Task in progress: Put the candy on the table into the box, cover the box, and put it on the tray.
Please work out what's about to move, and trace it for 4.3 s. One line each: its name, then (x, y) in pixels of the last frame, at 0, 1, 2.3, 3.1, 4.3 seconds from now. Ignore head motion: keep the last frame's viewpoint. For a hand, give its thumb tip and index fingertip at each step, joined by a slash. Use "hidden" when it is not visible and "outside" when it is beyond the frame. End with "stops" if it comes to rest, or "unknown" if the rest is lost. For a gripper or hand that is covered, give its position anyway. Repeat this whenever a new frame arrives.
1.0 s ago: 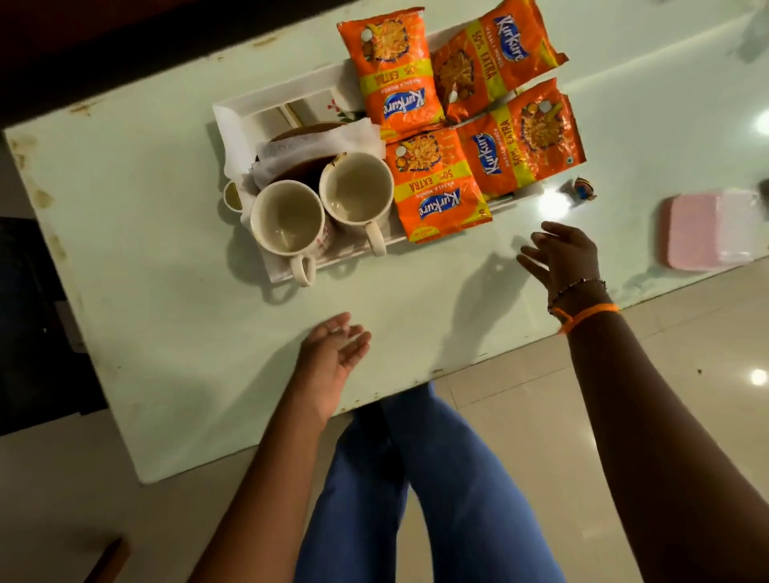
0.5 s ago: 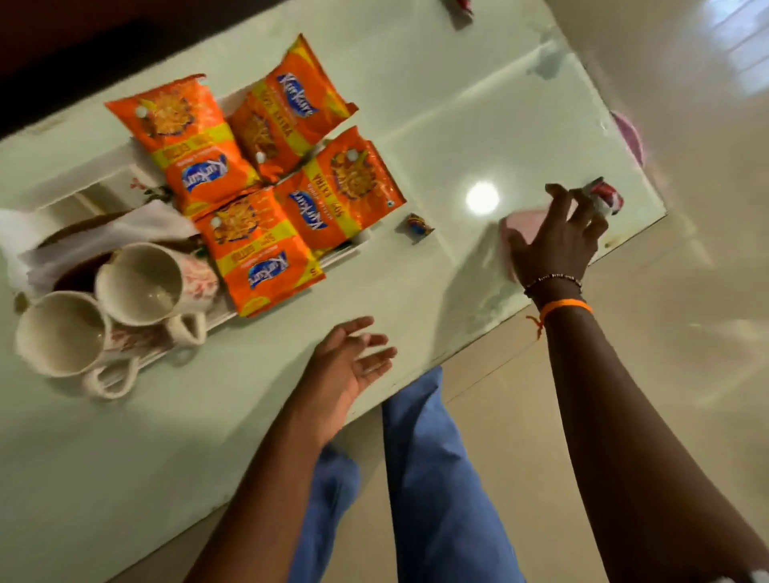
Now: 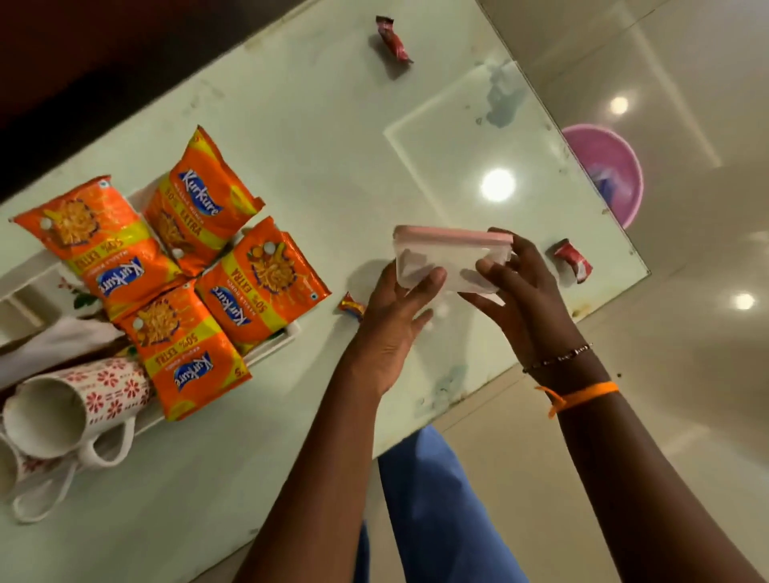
clear plastic box: (451, 264) (304, 424) (455, 303) (377, 178) (322, 277)
pink box lid: (453, 236) (426, 291) (426, 291) (426, 291) (419, 294)
blue and brown wrapped candy: (352, 307) (352, 307) (458, 289) (390, 196) (372, 264)
red wrapped candy: (572, 260) (572, 260) (554, 253) (360, 187) (335, 292)
red wrapped candy: (393, 41) (393, 41) hidden (392, 38) (320, 270)
left hand: (445, 275)/(432, 251) (346, 446)/(284, 397) (477, 342)/(427, 275) (411, 232)/(341, 182) (369, 305)/(298, 246)
right hand: (474, 266)/(483, 232) (440, 268)/(443, 243) (559, 255)/(569, 231) (396, 103)/(375, 55) (402, 289)/(427, 246)

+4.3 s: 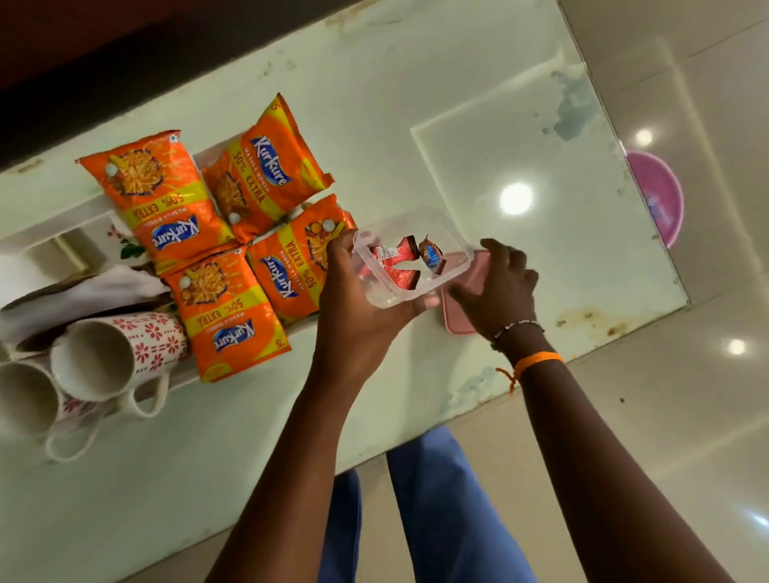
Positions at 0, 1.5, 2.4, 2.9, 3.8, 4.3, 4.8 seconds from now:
clear plastic box: (411, 258) (122, 485) hidden hidden hidden hidden hidden
pink box lid: (466, 292) (162, 467) (98, 510) (100, 503) outside (16, 250) (40, 257)
left hand: (442, 293)/(370, 226) (152, 531)/(138, 422) outside/(94, 491) outside/(81, 500) outside outside (5, 291)/outside
right hand: (451, 284)/(480, 246) (186, 523)/(180, 416) (131, 433)/(139, 475) (117, 439)/(158, 455) (42, 289)/(6, 272) (92, 234)/(88, 217) (108, 238)/(98, 224)

